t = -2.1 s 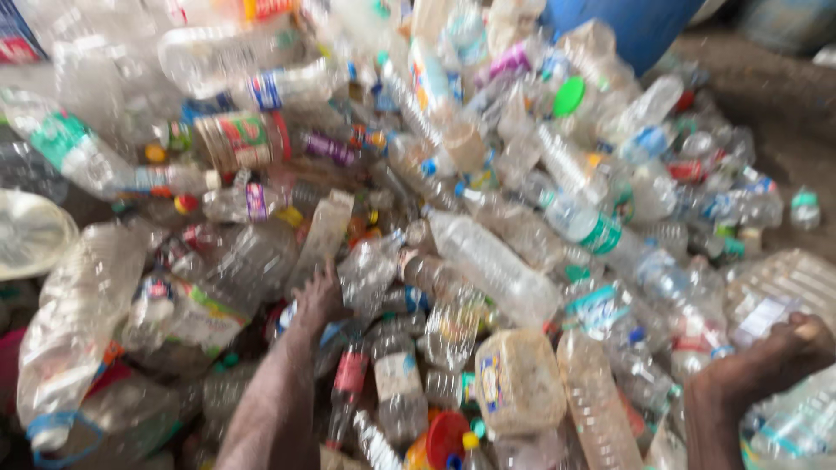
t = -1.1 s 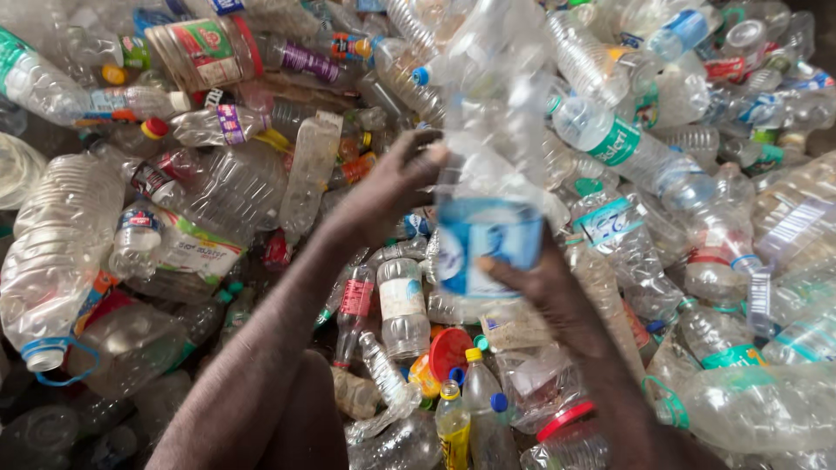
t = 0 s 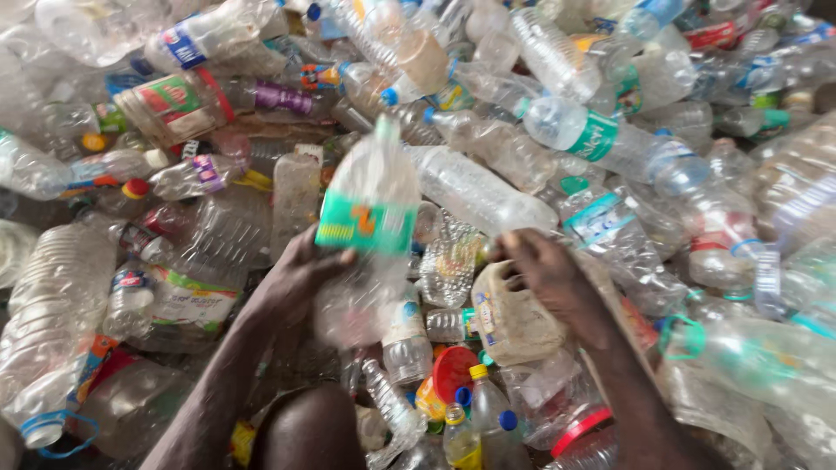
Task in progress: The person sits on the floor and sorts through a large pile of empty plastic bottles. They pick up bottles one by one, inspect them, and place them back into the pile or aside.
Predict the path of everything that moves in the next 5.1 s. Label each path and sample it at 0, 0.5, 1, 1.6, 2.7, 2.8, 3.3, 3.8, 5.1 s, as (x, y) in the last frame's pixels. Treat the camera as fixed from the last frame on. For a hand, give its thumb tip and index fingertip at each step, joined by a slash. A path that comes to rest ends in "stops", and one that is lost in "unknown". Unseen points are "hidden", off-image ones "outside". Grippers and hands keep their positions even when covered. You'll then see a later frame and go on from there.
clear bottle with green and orange label: (368, 232) (479, 267) hidden hidden hidden hidden hidden hidden hidden
crumpled clear ribbed bottle: (337, 250) (337, 250) (337, 250) (334, 230) (597, 151) (739, 96) hidden hidden hidden
Kinley bottle with blue label: (370, 250) (370, 250) (370, 250) (370, 250) (370, 250) (370, 250) (389, 250) (394, 299) (346, 247)
left hand: (349, 260)/(352, 237) (436, 294)/(451, 263) (311, 237)/(316, 217) (373, 288)/(323, 256) (499, 283)/(501, 280) (468, 271)/(462, 255) (385, 266)/(382, 245) (384, 316)/(375, 294) (398, 305)/(400, 247)
right hand: (503, 238)/(491, 249) (541, 221)/(538, 227) (771, 204)/(708, 188) (588, 200)/(548, 213) (648, 178)/(621, 172) (812, 211)/(772, 186) (686, 194)/(664, 196) (615, 195)/(596, 198) (427, 352)/(414, 335)

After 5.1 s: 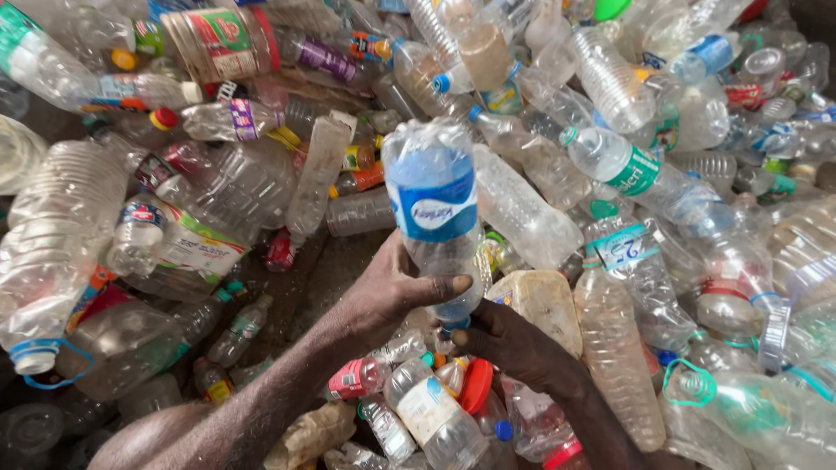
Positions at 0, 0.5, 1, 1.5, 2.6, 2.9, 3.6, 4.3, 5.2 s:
Kinley bottle with blue label: (435, 215) (492, 178) (478, 172) (466, 229) (504, 214) (486, 212) (525, 220) (530, 265) outside
left hand: (466, 287)/(464, 228) (520, 259)/(480, 181) (524, 227)/(477, 187) (500, 314)/(496, 211) (550, 264)/(476, 152) (541, 231)/(458, 158) (587, 257)/(482, 171) (555, 325)/(504, 231) (453, 280)/(437, 230)
right hand: (455, 339)/(439, 319) (488, 319)/(478, 302) (492, 309)/(486, 297) (479, 372)/(455, 355) (515, 340)/(485, 318) (508, 343)/(491, 314) (518, 353)/(522, 306) (574, 292)/(569, 276) outside/(834, 262)

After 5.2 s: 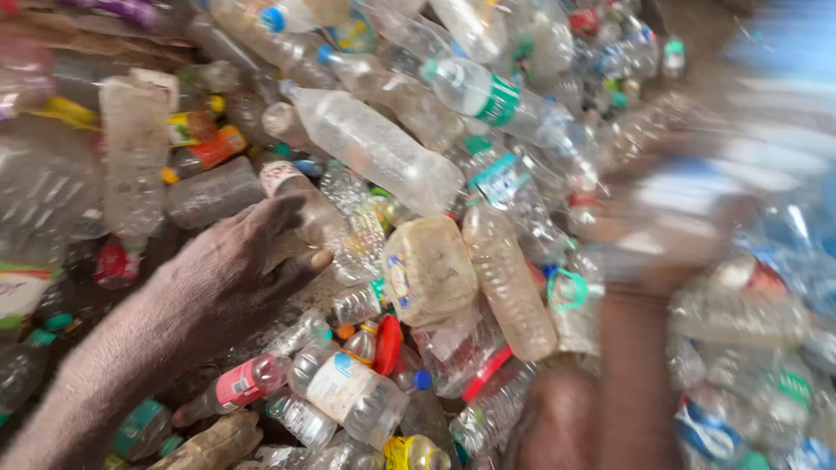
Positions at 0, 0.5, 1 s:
flattened dirty clear bottle: (136, 157) (119, 158) (89, 155)
small bottle with white and red label: (300, 202) (300, 202) (285, 217)
left hand: (317, 268)/(290, 211) (134, 260)/(101, 239) (130, 265)/(99, 240)
right hand: (700, 183)/(664, 163) (553, 161)/(519, 174) (285, 252)/(303, 198)

